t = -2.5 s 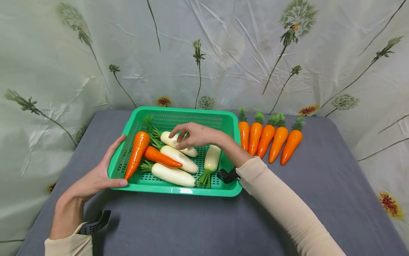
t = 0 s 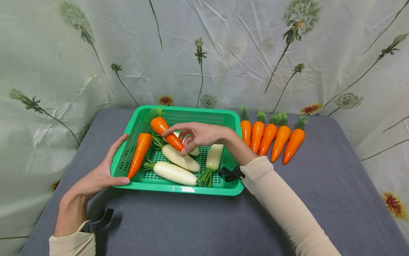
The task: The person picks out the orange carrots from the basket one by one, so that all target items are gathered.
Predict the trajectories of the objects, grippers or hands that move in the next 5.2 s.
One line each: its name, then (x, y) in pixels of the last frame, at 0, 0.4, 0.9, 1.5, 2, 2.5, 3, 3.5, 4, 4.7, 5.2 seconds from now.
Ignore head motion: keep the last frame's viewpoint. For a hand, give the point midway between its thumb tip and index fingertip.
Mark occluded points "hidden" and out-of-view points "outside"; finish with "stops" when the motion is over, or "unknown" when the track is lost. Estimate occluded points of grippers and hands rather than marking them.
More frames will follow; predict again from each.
orange toy carrot: (167, 134) (172, 123) (181, 110) (196, 102) (209, 99) (224, 98) (238, 99) (253, 102) (266, 108) (282, 118) (293, 125)
right hand: (170, 147) (173, 137) (181, 126) (196, 118) (208, 113) (223, 111) (237, 111) (252, 112) (265, 117) (281, 126) (291, 133)

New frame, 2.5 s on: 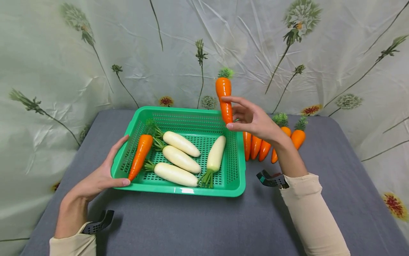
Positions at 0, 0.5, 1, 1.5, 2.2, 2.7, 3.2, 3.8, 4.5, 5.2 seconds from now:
orange toy carrot: (226, 100) (239, 100) (254, 103) (267, 109) (282, 119) (294, 126) (300, 133) (306, 138) (306, 146) (304, 149)
right hand: (224, 112) (238, 112) (253, 113) (266, 118) (282, 127) (292, 133) (296, 142) (299, 147) (298, 153) (298, 151)

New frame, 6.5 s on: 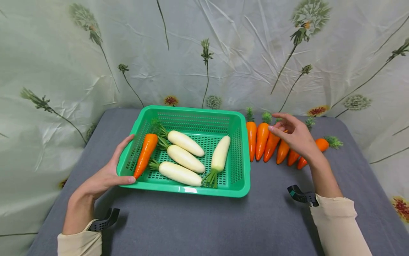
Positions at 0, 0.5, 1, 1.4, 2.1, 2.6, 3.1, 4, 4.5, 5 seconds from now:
right hand: (270, 122) (253, 116) (241, 114) (230, 111) (207, 114) (191, 119) (176, 124) (159, 131) (153, 140) (150, 144)

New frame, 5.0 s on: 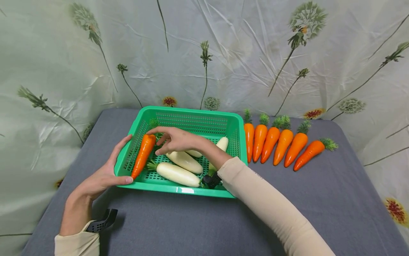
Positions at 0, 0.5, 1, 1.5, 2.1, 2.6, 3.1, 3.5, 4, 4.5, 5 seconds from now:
orange toy carrot: (144, 155) (144, 155) (149, 152) (156, 148) (161, 131) (169, 114) (184, 103) (197, 101) (215, 101) (231, 104) (245, 108)
right hand: (149, 145) (145, 149) (142, 147) (144, 144) (151, 129) (160, 109) (176, 97) (191, 95) (210, 94) (228, 97) (242, 102)

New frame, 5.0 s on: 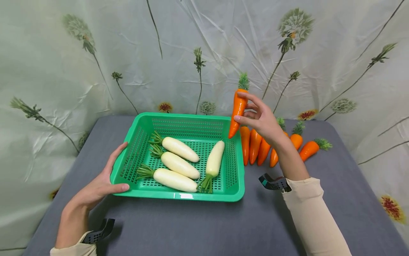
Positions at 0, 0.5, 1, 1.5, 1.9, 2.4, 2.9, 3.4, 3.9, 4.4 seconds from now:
orange toy carrot: (238, 112) (253, 117) (266, 123) (279, 129) (290, 134) (301, 143) (308, 150) (311, 156) stops
right hand: (236, 105) (252, 111) (265, 118) (279, 124) (290, 130) (302, 139) (311, 146) (311, 151) (317, 152) (318, 152)

